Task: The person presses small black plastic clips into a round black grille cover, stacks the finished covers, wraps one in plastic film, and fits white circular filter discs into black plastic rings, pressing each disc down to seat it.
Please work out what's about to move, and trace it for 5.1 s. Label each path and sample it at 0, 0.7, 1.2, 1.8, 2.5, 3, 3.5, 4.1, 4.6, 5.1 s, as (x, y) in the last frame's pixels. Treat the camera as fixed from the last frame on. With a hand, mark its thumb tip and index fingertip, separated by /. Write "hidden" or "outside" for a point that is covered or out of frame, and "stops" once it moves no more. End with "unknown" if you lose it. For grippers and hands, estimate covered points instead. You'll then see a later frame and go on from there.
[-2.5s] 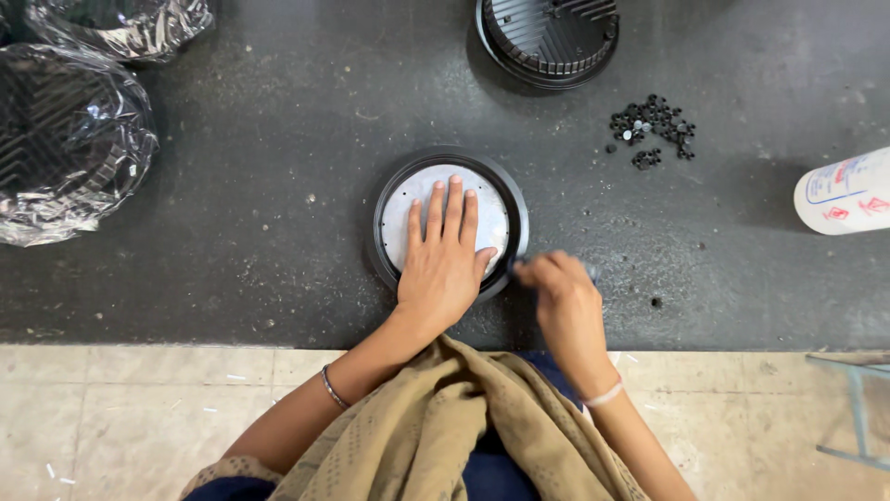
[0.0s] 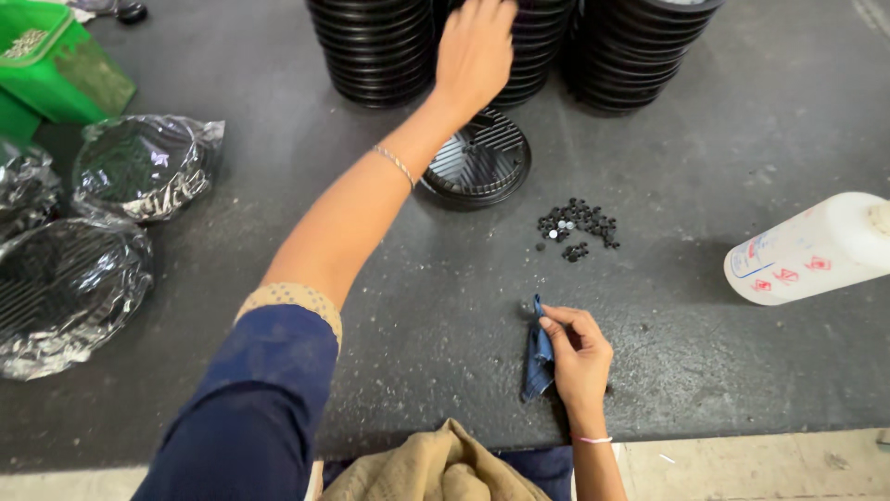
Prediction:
black round housing with white disc: (476, 152) (419, 207) (325, 282) (481, 369) (498, 354) (501, 352) (494, 347) (529, 353) (534, 352) (588, 343)
blue cloth: (538, 354) (538, 350) (539, 349) (623, 332) (566, 397) (465, 277) (532, 317) (616, 366) (580, 416) (546, 462)
right hand: (545, 321)/(547, 310) (546, 318)/(549, 308) (545, 317)/(548, 307) (630, 313)/(637, 306) (579, 386)/(569, 372) (486, 293)/(469, 283) (477, 401)/(448, 392) (632, 376)/(612, 368) (558, 474)/(538, 452) (551, 490)/(539, 473)

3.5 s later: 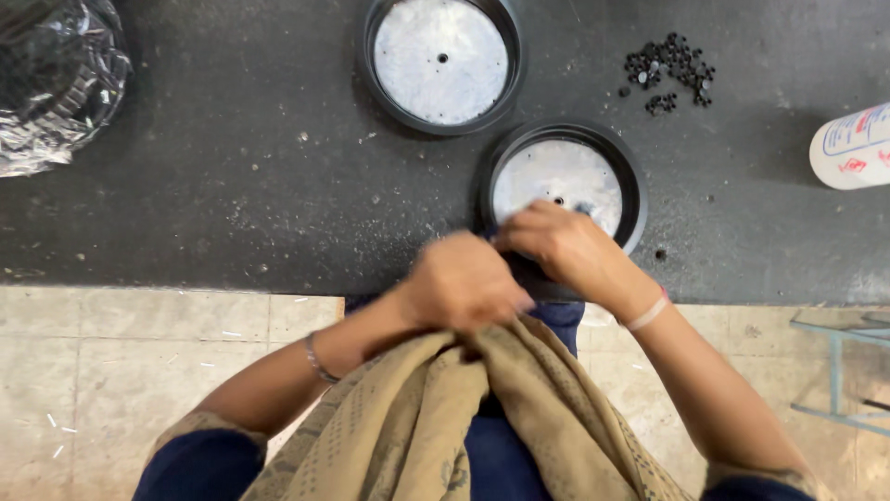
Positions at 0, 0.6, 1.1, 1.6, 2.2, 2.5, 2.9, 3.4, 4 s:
black round housing with white disc: (563, 198) (600, 208) (594, 210) (646, 207) (741, 163) stops
black round housing with white disc: (442, 57) (442, 57) (442, 57) (442, 57) (440, 50) (446, 134) (438, 156) (430, 150) (441, 150)
blue cloth: (605, 171) (684, 232) (630, 275) (582, 313) (581, 309) (583, 229) (525, 177) hidden hidden
left hand: (518, 294)/(503, 291) (579, 258)/(582, 221) (562, 297)/(574, 234) (606, 285)/(632, 235) (552, 126)/(524, 57) (496, 211)/(468, 197) (504, 192)/(486, 144) (508, 197)/(490, 159) (504, 204)/(501, 189)
right hand: (534, 252)/(504, 240) (698, 243)/(681, 232) (596, 324)/(583, 304) (583, 336)/(575, 321) (591, 301)/(586, 286) (593, 205)/(588, 190) (535, 157)/(535, 142) (441, 83)/(425, 70) (393, 146)/(367, 141)

